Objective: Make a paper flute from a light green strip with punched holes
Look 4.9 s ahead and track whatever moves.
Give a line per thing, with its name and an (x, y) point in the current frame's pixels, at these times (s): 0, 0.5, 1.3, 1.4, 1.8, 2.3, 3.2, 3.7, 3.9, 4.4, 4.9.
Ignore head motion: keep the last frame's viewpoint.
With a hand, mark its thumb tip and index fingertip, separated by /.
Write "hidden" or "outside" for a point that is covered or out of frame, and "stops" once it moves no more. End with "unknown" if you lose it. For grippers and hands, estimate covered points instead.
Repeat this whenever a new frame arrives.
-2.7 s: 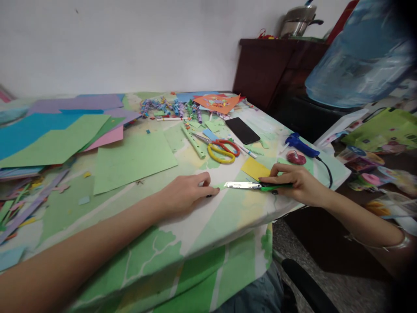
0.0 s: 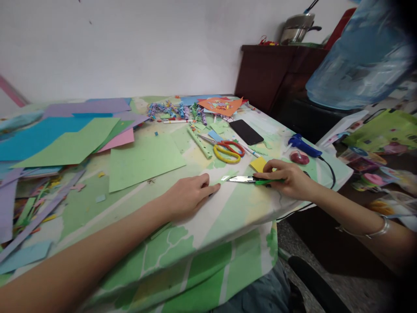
green and black utility knife: (257, 180) (252, 183) (247, 188) (245, 189) (244, 190) (244, 189) (244, 178) (240, 180) (237, 183) stops
light green paper strip: (222, 181) (219, 182) (212, 189) (211, 189) (208, 191) (200, 196) (206, 180) (206, 180) (206, 181) (204, 181) (203, 183)
left hand: (211, 194)/(219, 188) (209, 195)/(217, 191) (201, 198)/(211, 199) (201, 199)/(210, 198) (196, 199)/(204, 204) (173, 211)/(186, 212) (182, 200)/(200, 197) (180, 200)/(200, 195) (176, 200)/(200, 196) (181, 202)/(194, 202) (171, 207)/(190, 205)
right hand: (269, 180)/(253, 177) (266, 182)/(249, 180) (261, 188)/(244, 184) (258, 189)/(242, 187) (259, 188)/(240, 187) (258, 189)/(239, 187) (257, 178)/(241, 175) (253, 180)/(236, 178) (249, 182)/(232, 181) stops

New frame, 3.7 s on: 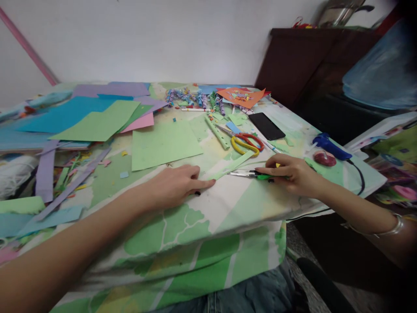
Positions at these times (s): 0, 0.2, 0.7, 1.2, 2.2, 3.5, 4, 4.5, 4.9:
green and black utility knife: (258, 175) (255, 177) (251, 179) (254, 177) (248, 182) (235, 187) (240, 187) (233, 191) (231, 192)
light green paper strip: (224, 170) (224, 171) (222, 171) (221, 172) (221, 172) (222, 171) (220, 174) (221, 175) (220, 178)
left hand: (196, 186)/(216, 185) (193, 186)/(216, 185) (199, 189)/(210, 190) (189, 192)/(206, 193) (193, 193)/(203, 196) (192, 193)/(203, 194) (191, 195)/(193, 203) (190, 191)/(200, 191) (184, 196)/(201, 192)
right hand: (273, 176)/(254, 171) (269, 177)/(250, 174) (266, 178)/(247, 175) (268, 178)/(249, 175) (261, 180)/(244, 179) (250, 185)/(231, 184) (254, 187)/(237, 185) (247, 191)/(230, 189) (245, 192)/(227, 189)

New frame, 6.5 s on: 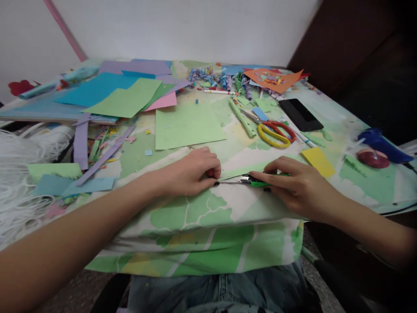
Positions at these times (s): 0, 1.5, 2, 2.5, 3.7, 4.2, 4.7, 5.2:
green and black utility knife: (253, 180) (256, 126) (237, 148) (238, 151) (237, 158) (246, 160) (254, 164) (255, 166)
light green paper strip: (246, 170) (263, 104) (230, 132) (233, 140) (236, 152) (238, 145) (240, 144) (243, 147)
left hand: (215, 180)/(216, 182) (199, 145)/(199, 148) (204, 161)/(200, 160) (199, 163)/(215, 157) (198, 160)/(217, 159) (201, 160)/(221, 151) (213, 167)/(212, 162) (200, 167)/(216, 164)
right hand: (272, 183)/(249, 175) (269, 131)/(252, 119) (250, 146)/(229, 147) (250, 148)/(230, 150) (250, 158)/(230, 158) (264, 161)/(241, 156) (269, 166)/(247, 159) (273, 170)/(247, 163)

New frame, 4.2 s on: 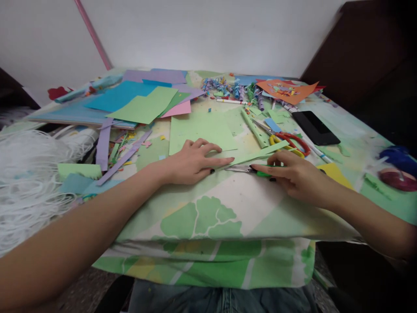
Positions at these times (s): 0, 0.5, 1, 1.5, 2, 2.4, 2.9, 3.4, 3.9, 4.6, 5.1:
green and black utility knife: (258, 171) (266, 177) (267, 178) (267, 179) (267, 181) (261, 184) stops
left hand: (213, 169)/(233, 161) (224, 176)/(224, 171) (212, 176)/(228, 173) (214, 170)/(225, 173) (210, 172)/(219, 175) (210, 177)/(217, 177) (212, 176)/(215, 177) stops
right hand: (277, 174)/(252, 167) (282, 179)/(259, 170) (286, 184)/(259, 175) (285, 184)/(258, 175) (283, 185)/(257, 177) (279, 190)/(252, 180) (281, 189)/(253, 182) (281, 189)/(251, 182) (280, 188)/(250, 182) stops

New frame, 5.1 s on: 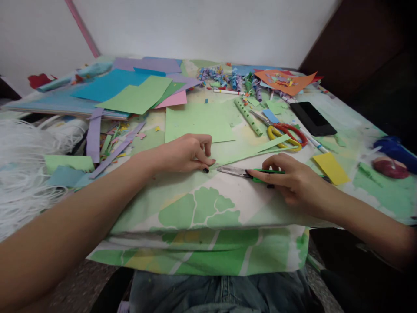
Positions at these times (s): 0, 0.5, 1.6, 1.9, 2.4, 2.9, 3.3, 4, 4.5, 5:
green and black utility knife: (256, 176) (256, 176) (252, 179) (259, 188) (343, 158) (343, 161) stops
light green paper strip: (251, 151) (248, 150) (246, 152) (248, 150) (252, 151) (239, 138) (210, 120) (214, 119) (204, 153) (216, 160)
red and yellow scissors: (277, 132) (277, 132) (277, 132) (277, 132) (277, 132) (277, 132) (277, 132) (277, 132) (275, 130) (281, 124)
white marker with blue bands: (314, 143) (314, 143) (314, 143) (314, 143) (314, 143) (311, 136) (310, 132) (232, 145) stops
left hand: (211, 165)/(212, 169) (205, 162)/(213, 170) (204, 162)/(212, 170) (208, 163)/(214, 165) (218, 161)/(213, 160) (207, 143)/(202, 146) (199, 127)/(194, 139) (183, 108)/(188, 108) (199, 116)/(200, 111) (216, 120)/(210, 115)
right hand: (275, 178)/(247, 173) (275, 180)/(247, 175) (269, 184)/(241, 177) (281, 192)/(251, 183) (364, 164)/(358, 143) (314, 145)/(315, 147) (312, 137)/(316, 142) (268, 129)/(266, 133) (276, 131)/(279, 127) (282, 124)/(286, 115)

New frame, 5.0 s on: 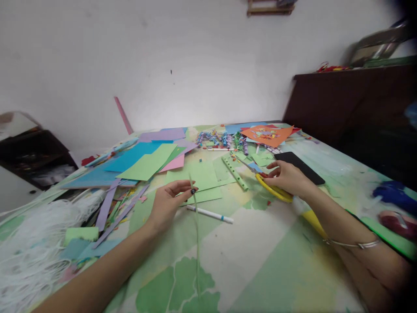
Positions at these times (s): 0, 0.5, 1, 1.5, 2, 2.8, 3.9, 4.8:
light green paper strip: (197, 226) (228, 222) (196, 190) (193, 187) (190, 187) (189, 187) (190, 189) (188, 186)
red and yellow scissors: (264, 178) (278, 153) (257, 175) (237, 204) (236, 208) stops
left hand: (196, 189)/(194, 183) (204, 183)/(203, 185) (188, 181)/(186, 185) (187, 181)/(185, 182) (190, 184)/(189, 185) (190, 189)/(191, 185) (191, 191)/(189, 188) (187, 185)/(189, 186)
right hand: (264, 180)/(267, 170) (281, 152)/(269, 153) (259, 174)/(257, 183) (230, 229)/(229, 192) (228, 224)/(230, 195) (230, 218)/(227, 196) (232, 220)/(230, 197) (234, 217)/(229, 197)

